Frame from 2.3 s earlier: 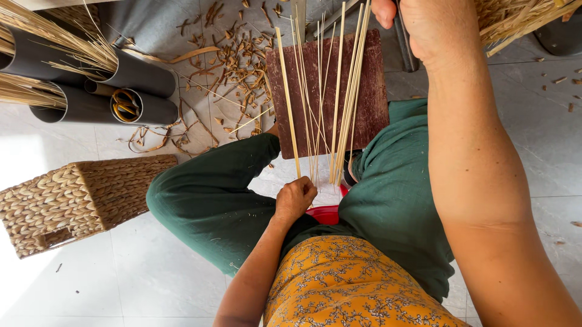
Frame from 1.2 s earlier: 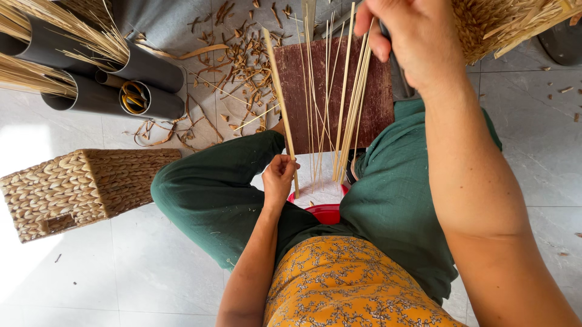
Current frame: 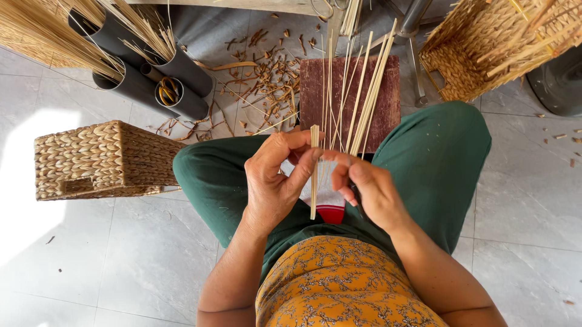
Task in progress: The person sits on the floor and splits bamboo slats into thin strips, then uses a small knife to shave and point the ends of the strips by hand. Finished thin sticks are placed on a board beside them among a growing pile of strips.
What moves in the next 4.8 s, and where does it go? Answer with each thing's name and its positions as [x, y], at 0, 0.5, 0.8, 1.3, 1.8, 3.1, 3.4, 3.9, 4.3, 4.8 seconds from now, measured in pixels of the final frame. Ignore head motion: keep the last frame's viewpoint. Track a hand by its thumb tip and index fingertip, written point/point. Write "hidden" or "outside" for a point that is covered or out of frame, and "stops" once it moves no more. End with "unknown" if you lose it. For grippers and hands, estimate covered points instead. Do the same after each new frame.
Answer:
small black-handled knife: [356, 192] [365, 215] [362, 218] [358, 222] [353, 217] [324, 223] [344, 192] [334, 209] [363, 196] [370, 200]
long pale bamboo slat: [315, 168] [338, 190] [335, 191] [331, 197] [325, 203] [285, 157] [351, 97] [287, 112] [307, 123] [316, 106]
left hand: [319, 150]/[313, 134] [342, 186]/[339, 170] [340, 189]/[336, 171] [334, 187]/[332, 175] [331, 183]/[327, 174] [293, 112]/[286, 106] [327, 157]/[321, 133] [280, 100]/[286, 98] [311, 120]/[309, 119] [334, 106]/[318, 96]
right hand: [349, 170]/[325, 158] [375, 199]/[352, 159] [370, 203]/[348, 164] [365, 207]/[344, 172] [358, 198]/[341, 166] [304, 197]/[297, 192] [333, 168]/[328, 165] [317, 189]/[312, 184] [359, 168]/[354, 162] [367, 174]/[363, 169]

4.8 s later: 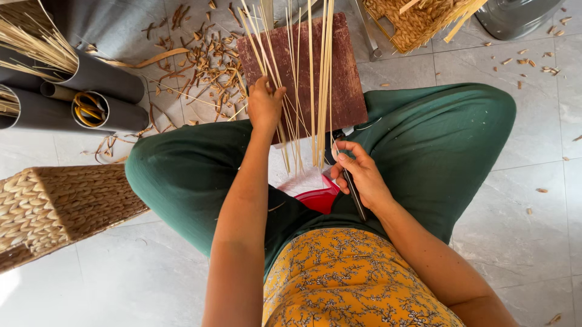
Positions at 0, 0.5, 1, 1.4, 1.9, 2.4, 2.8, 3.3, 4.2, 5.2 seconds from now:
small black-handled knife: [348, 179] [339, 164] [320, 114] [323, 141] [334, 131] [319, 156] [338, 188] [338, 179] [341, 273] [343, 280]
long pale bamboo slat: [312, 82] [312, 82] [312, 82] [313, 78] [324, 80] [293, 102] outside hidden outside outside
bunch of wider bamboo slats: [324, 82] [324, 82] [324, 82] [331, 76] [334, 76] [330, 79] stops
left hand: [287, 85]/[267, 76] [286, 91]/[250, 84] [292, 106]/[274, 86] [293, 112]/[281, 90] [295, 100]/[274, 82] [271, 68]/[274, 44] [123, 300]/[136, 237] outside [295, 262]/[296, 247] [303, 278]/[301, 263]
right hand: [340, 154]/[334, 147] [324, 144]/[319, 139] [308, 109]/[316, 99] [311, 101]/[319, 102] [311, 96]/[314, 100] [304, 167]/[308, 165] [335, 187]/[322, 184] [344, 185]/[327, 169] [357, 268]/[311, 237] [356, 275]/[314, 251]

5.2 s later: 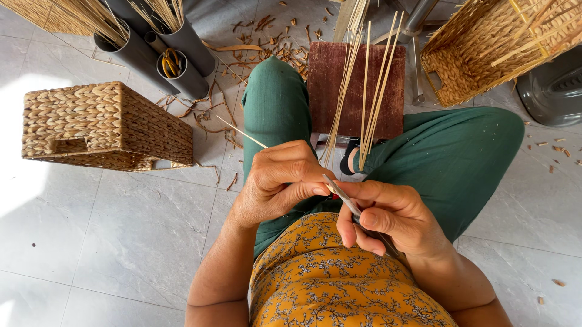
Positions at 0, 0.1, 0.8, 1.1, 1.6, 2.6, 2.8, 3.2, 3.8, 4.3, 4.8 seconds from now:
small black-handled knife: [358, 214] [358, 215] [357, 215] [351, 208] [349, 204] [343, 179] [372, 140] [384, 146] [386, 144] [464, 120] [364, 150]
long pale bamboo slat: [273, 151] [273, 151] [265, 159] [266, 163] [271, 161] [385, 90] [387, 105] [399, 105] [396, 103] [354, 129] [342, 102]
left hand: [329, 192]/[329, 183] [329, 194]/[330, 183] [329, 201]/[328, 195] [335, 203]/[336, 194] [334, 199]/[334, 194] [320, 192]/[316, 202] [309, 209]/[296, 219] [319, 193]/[327, 174] [318, 200]/[316, 218] [297, 208]/[305, 216] [326, 171]/[336, 172]
right hand: [371, 212]/[340, 184] [371, 214]/[340, 187] [368, 212]/[345, 196] [361, 205]/[345, 193] [360, 199]/[345, 189] [333, 185]/[342, 150] [364, 149]/[367, 122] [371, 151]/[379, 122] [382, 144]/[378, 128] [463, 109]/[450, 96] [346, 141]/[345, 146]

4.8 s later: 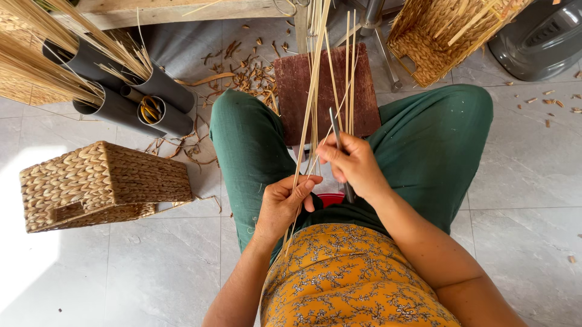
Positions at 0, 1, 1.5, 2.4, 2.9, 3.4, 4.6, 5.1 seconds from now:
small black-handled knife: [341, 154] [387, 90] [400, 78] [401, 96] [389, 102] [384, 100] [352, 202] [351, 177]
long pale bamboo slat: [308, 114] [308, 83] [345, 66] outside outside hidden [129, 51] [119, 124]
single thin bamboo strip: [321, 148] [339, 88] [361, 88] outside outside outside stops
left hand: [309, 183]/[320, 181] [296, 149]/[305, 150] [331, 129]/[339, 133] outside outside outside [129, 35]/[129, 1] [164, 88]/[148, 56]
right hand: [322, 150]/[322, 154] [381, 77]/[370, 50] [401, 61]/[408, 34] [396, 80]/[387, 73] [383, 87]/[374, 82] [375, 86]/[369, 77] [336, 189]/[327, 177] [350, 170]/[335, 161]

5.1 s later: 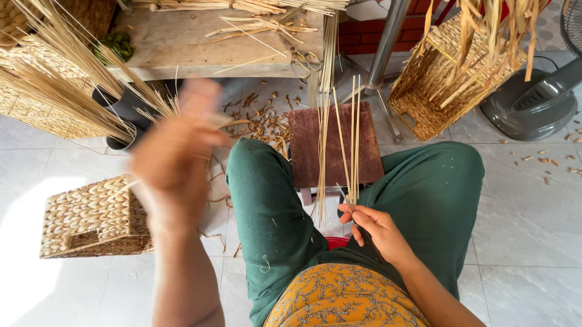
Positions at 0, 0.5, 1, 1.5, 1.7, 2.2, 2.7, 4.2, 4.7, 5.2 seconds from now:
small black-handled knife: [356, 221] [344, 233] [333, 245] [324, 261] [320, 266] [320, 268] [320, 269] [327, 265] [329, 269] [321, 261]
long pale bamboo slat: [168, 159] [268, 220] [262, 220] [249, 213] [248, 216] [248, 217] [249, 217] [248, 217] [248, 223] [242, 227]
left hand: [206, 133]/[200, 109] [306, 216]/[316, 209] [301, 229]/[300, 221] [289, 253]/[292, 236] [285, 261]/[289, 243] [285, 265]/[290, 247] [287, 263]/[291, 247] [298, 257]/[299, 241] [298, 265]/[299, 251] [296, 257]/[297, 246]
right hand: [356, 213]/[341, 204] [342, 232]/[324, 199] [341, 240]/[313, 218] [332, 262]/[303, 238] [328, 270]/[299, 244] [327, 271]/[297, 249] [329, 272]/[298, 250] [334, 269]/[311, 247] [336, 272]/[314, 256] [328, 261]/[314, 249]

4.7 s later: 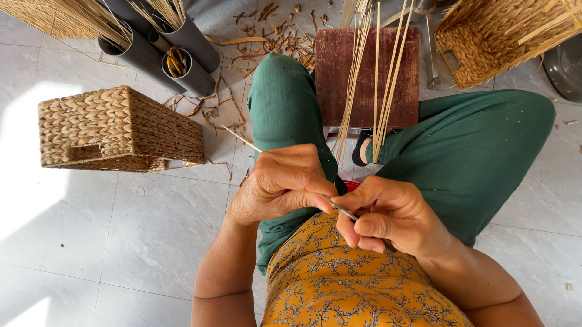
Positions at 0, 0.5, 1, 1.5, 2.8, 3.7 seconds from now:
small black-handled knife: [359, 221] [351, 211] [354, 196] [358, 197] [356, 190] [359, 186]
long pale bamboo slat: [273, 160] [265, 164] [263, 168] [260, 171] [276, 173] [315, 143]
left hand: [328, 213]/[329, 198] [325, 204]/[325, 192] [322, 183]/[322, 180] [330, 186]/[323, 181] [335, 184]/[330, 180] [315, 166]/[305, 150]
right hand: [366, 224]/[345, 205] [358, 211]/[344, 197] [360, 198]/[337, 177] [362, 190]/[346, 181] [366, 192]/[345, 177] [353, 190]/[353, 176]

